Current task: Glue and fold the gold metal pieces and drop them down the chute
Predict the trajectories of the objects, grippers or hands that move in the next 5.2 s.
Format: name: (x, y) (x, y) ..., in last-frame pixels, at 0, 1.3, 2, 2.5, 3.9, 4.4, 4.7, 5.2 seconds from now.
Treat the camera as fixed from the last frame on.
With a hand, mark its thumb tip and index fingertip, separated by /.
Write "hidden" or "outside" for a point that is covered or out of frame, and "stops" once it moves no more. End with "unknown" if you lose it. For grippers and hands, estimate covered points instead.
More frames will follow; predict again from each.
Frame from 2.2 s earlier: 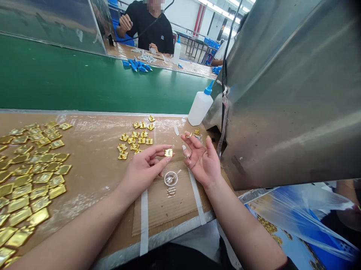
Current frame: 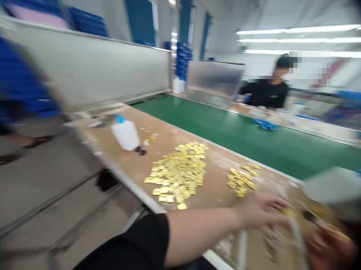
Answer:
gold rectangular metal plate: (289, 213) (304, 240) (303, 246) (304, 244) (299, 237) (298, 234) (297, 232) (293, 233)
small gold metal ornament: hidden (313, 235) (306, 243) (306, 241) (300, 236) (299, 232) (298, 231) (295, 232)
left hand: (309, 232)/(298, 212) (313, 245)/(306, 241) (313, 252)/(303, 248) (314, 249)/(306, 250) (307, 242)/(301, 231) (299, 237)/(303, 233) (296, 235)/(305, 233) (293, 236)/(298, 233)
right hand: (258, 183)/(253, 182) (318, 238)/(304, 233) (313, 248)/(302, 245) (313, 247)/(303, 242) (302, 239)/(297, 227) (298, 234)/(297, 225) (298, 236)/(298, 222) (295, 238)/(295, 224)

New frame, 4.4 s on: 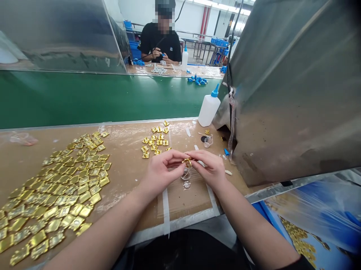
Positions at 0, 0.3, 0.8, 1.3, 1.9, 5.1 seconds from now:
gold rectangular metal plate: (187, 162) (186, 162) (185, 164) (183, 165) (212, 168) hidden
small gold metal ornament: (188, 160) (186, 160) (185, 162) (183, 164) (212, 163) hidden
left hand: (187, 165)/(189, 159) (186, 164)/(189, 159) (185, 166)/(186, 162) (187, 165)/(184, 154) (193, 177)/(208, 175) unknown
right hand: (189, 161)/(185, 156) (190, 163)/(184, 155) (189, 165)/(182, 158) (184, 171)/(182, 160) (214, 169)/(201, 168) unknown

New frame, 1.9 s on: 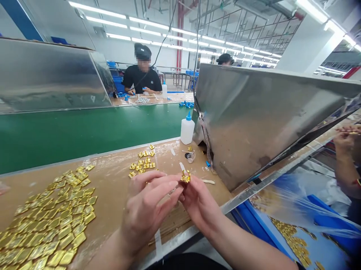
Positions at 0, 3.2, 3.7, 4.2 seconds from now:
gold rectangular metal plate: (186, 178) hidden hidden (160, 179)
small gold metal ornament: (186, 175) hidden hidden (160, 177)

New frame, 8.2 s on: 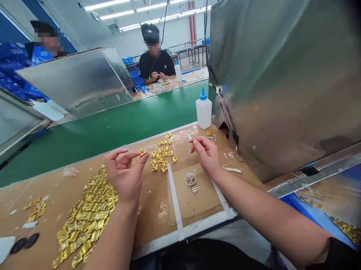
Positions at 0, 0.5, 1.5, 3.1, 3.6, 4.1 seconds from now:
gold rectangular metal plate: (143, 153) (148, 145) (148, 149) stops
small gold metal ornament: (143, 151) (148, 143) (148, 148) stops
gold rectangular metal plate: hidden hidden (120, 180) hidden hidden (181, 165)
left hand: (150, 154)/(128, 150) (150, 148)/(151, 142) (127, 184)/(126, 183) unknown

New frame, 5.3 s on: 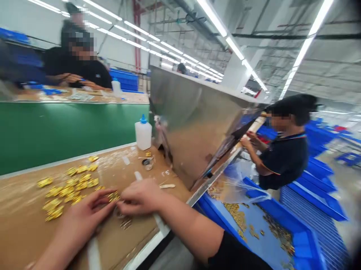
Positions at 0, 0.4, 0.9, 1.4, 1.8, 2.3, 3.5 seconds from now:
thin wooden glue stick: hidden (125, 199) (128, 186) (124, 188) (126, 192) (124, 196) (123, 189)
right hand: (120, 206)/(133, 204) (127, 201)/(140, 201) (131, 178)/(142, 185) (126, 180)/(137, 187) (129, 182)/(142, 188) (127, 195)/(141, 195) (125, 182)/(137, 188)

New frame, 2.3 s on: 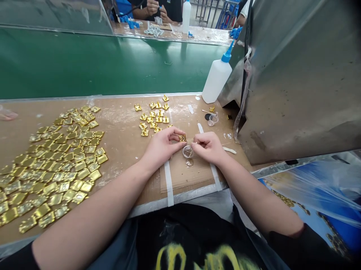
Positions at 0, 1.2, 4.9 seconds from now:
gold rectangular metal plate: (182, 139) (183, 139) (176, 128)
left hand: (187, 143)/(184, 136) (189, 144)/(185, 137) (182, 136)/(181, 123)
right hand: (192, 143)/(204, 149) (193, 130)/(201, 140) unknown

